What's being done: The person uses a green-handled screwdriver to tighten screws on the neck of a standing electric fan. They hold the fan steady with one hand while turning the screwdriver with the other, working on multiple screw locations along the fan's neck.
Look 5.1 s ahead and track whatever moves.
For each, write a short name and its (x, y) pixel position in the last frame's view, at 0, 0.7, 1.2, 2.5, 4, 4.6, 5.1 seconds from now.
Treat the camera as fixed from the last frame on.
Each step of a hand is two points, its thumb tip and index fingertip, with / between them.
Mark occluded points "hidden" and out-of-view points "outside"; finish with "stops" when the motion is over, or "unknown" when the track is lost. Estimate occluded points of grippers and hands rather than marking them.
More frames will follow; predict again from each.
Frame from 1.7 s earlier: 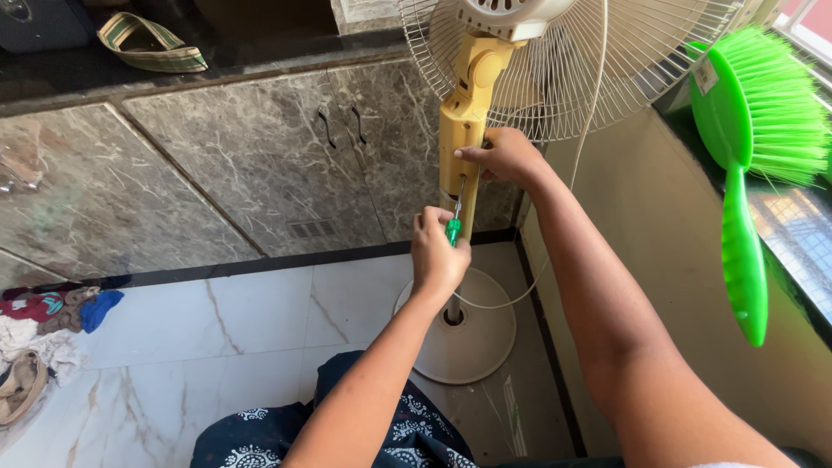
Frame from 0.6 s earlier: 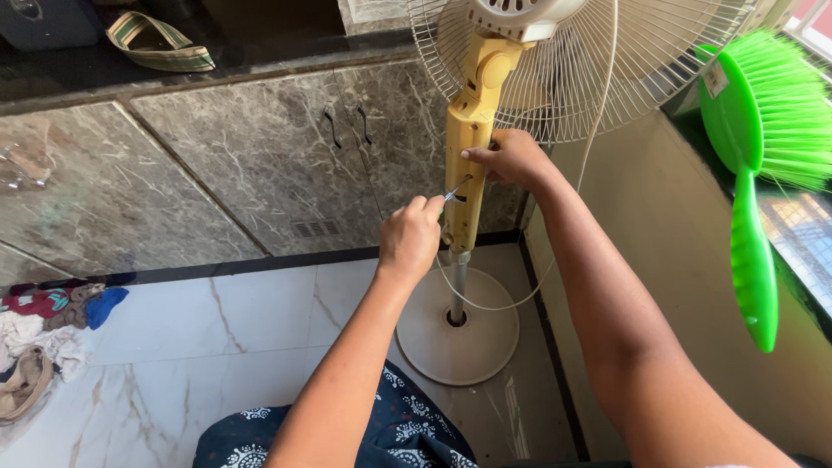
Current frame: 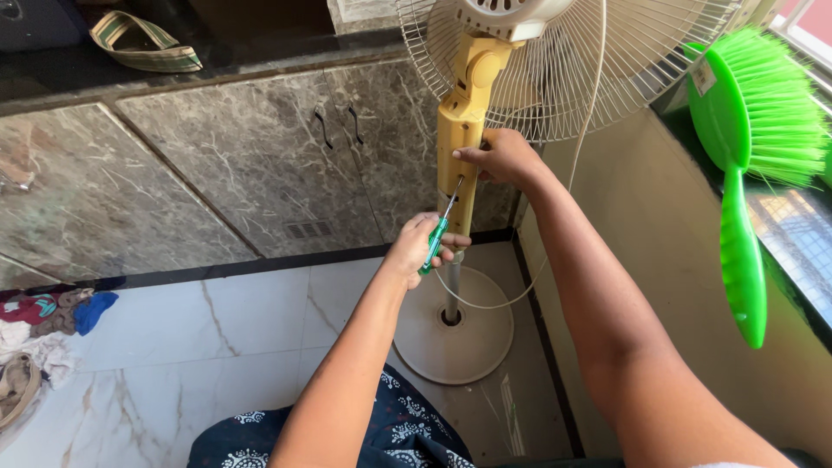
left hand: (434, 217)/(447, 216) (442, 227)/(439, 234) (440, 236)/(429, 218) (446, 231)/(427, 212) (438, 231)/(425, 221) (440, 227)/(428, 221) (429, 221)/(434, 228)

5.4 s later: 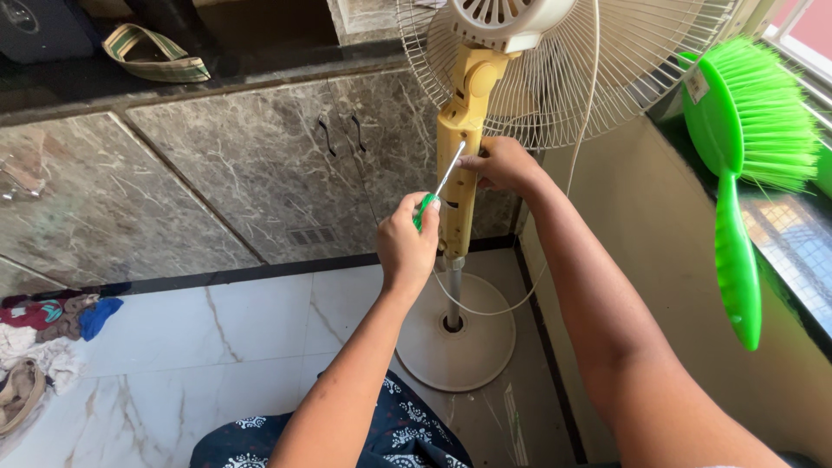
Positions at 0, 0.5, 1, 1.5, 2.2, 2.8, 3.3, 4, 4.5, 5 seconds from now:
green-handled screwdriver: (429, 202) (439, 183) (433, 171) (432, 176) (428, 170) (435, 168) (423, 167) (403, 132) (400, 138) (406, 145)
left hand: (433, 199)/(428, 196) (440, 201)/(434, 172) (430, 166)/(427, 154) (435, 188)/(422, 184) (435, 177)/(418, 182) (441, 176)/(426, 177) (425, 183)/(415, 159) (400, 141)/(401, 124) (393, 130)/(391, 130) (411, 155)/(395, 149)

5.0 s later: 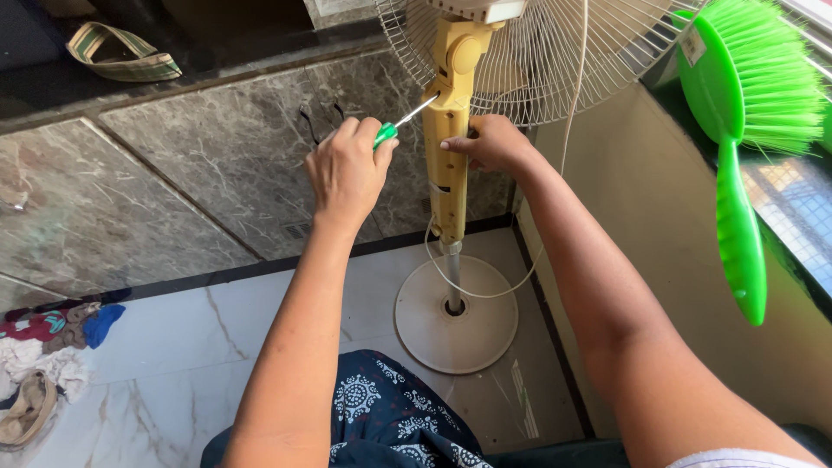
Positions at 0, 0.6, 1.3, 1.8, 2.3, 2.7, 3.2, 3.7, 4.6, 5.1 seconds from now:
green-handled screwdriver: (387, 131) (393, 132) (395, 140) (392, 129) (392, 127) (394, 128) (392, 125) (395, 132) (398, 140) (417, 137)
left hand: (394, 141)/(377, 136) (391, 143)/(386, 125) (397, 153)/(383, 130) (409, 143)/(383, 120) (398, 123)/(378, 132) (400, 134)/(380, 137) (400, 135)/(381, 126) (411, 146)/(386, 134) (406, 152)/(391, 144) (423, 151)/(405, 147)
right hand: (443, 146)/(457, 142) (443, 147)/(456, 143) (442, 148)/(455, 143) (442, 147)/(456, 141) (441, 147)/(456, 143) (443, 147)/(457, 143) (442, 147)/(455, 142) (430, 155)/(453, 113) (437, 165)/(441, 120) (460, 162)/(452, 131)

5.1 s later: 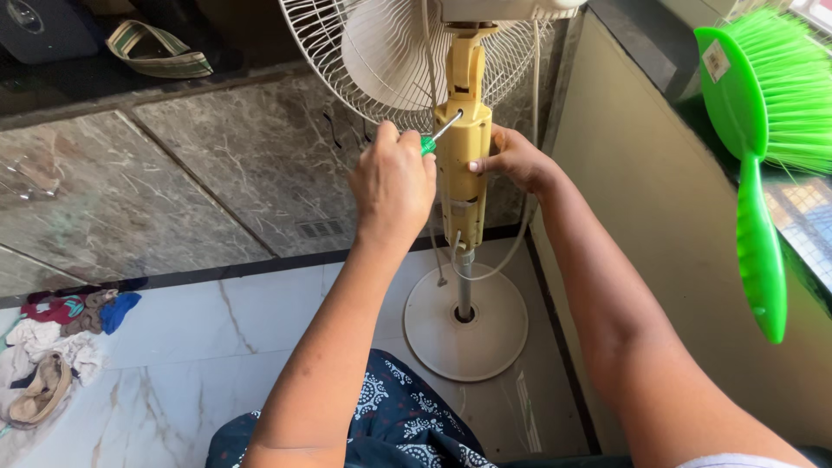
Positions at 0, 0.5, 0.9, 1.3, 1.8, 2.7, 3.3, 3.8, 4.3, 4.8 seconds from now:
green-handled screwdriver: (426, 144) (439, 167) (449, 167) (445, 160) (443, 164) (441, 144) (449, 146) (446, 149) (447, 152) (444, 159)
left hand: (431, 158)/(415, 153) (430, 151)/(440, 146) (449, 162)/(441, 151) (441, 152)/(444, 144) (436, 142)/(446, 140) (434, 172)/(426, 140) (445, 170)/(433, 141) (453, 163)/(437, 159) (438, 150)/(465, 149) (435, 146)/(450, 152)
right hand: (469, 169)/(462, 138) (470, 165)/(464, 133) (469, 163)/(463, 131) (463, 146)/(475, 108) (443, 146)/(437, 130) (444, 160)/(481, 129) (443, 155)/(480, 127) (447, 159)/(482, 127) (454, 154)/(479, 126) (440, 142)/(450, 131)

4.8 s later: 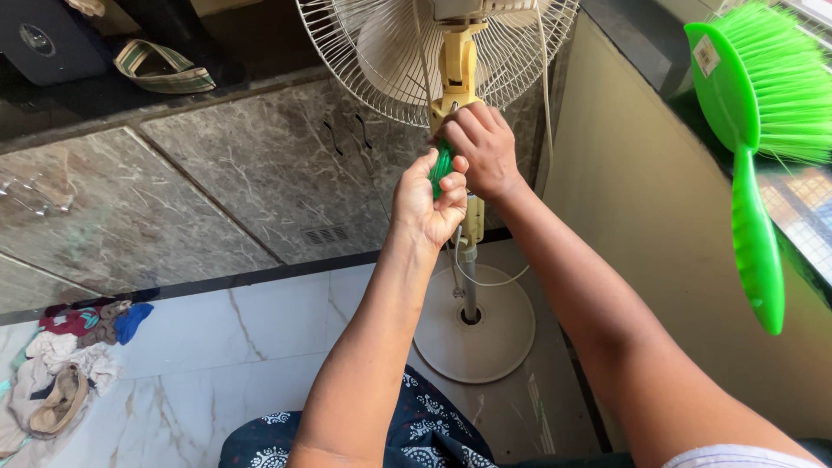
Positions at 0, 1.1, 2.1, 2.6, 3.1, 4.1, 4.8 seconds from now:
green-handled screwdriver: (442, 160) (443, 145) (435, 154) (430, 141) (437, 154) (430, 144) (438, 150)
left hand: (434, 148)/(449, 153) (438, 165)/(427, 156) (417, 143)/(456, 152) (434, 165)/(417, 137) (423, 160)/(444, 186) (434, 169)/(427, 141) (449, 158)/(418, 129)
right hand: (438, 144)/(447, 132) (454, 155)/(484, 123) (441, 138)/(444, 126) (443, 130)/(440, 114) (453, 145)/(499, 94) (440, 136)/(440, 124) (453, 147)/(471, 138)

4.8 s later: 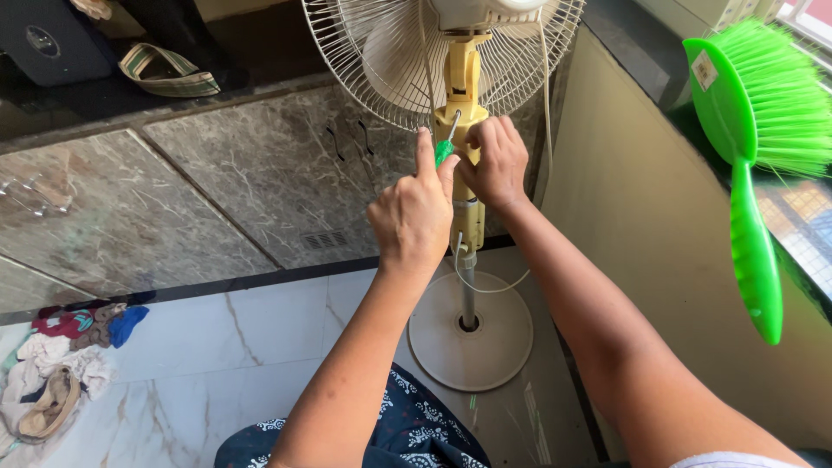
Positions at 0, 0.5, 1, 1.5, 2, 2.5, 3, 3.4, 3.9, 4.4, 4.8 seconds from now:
left hand: (455, 160)/(424, 131) (465, 192)/(444, 152) (466, 188)/(438, 179) (446, 167)/(417, 184) (431, 178)/(438, 163) (412, 154)/(402, 143) (422, 179)/(414, 157) (435, 166)/(414, 143) (433, 181)/(430, 149) (430, 156)/(416, 164) (435, 173)/(426, 162)
right hand: (457, 150)/(476, 141) (446, 143)/(454, 138) (438, 160)/(450, 133) (435, 166)/(436, 132) (440, 163)/(440, 122) (435, 153)/(440, 132) (433, 162)/(441, 135) (433, 150)/(433, 129) (441, 162)/(432, 122) (438, 152)/(442, 136) (435, 171)/(430, 128)

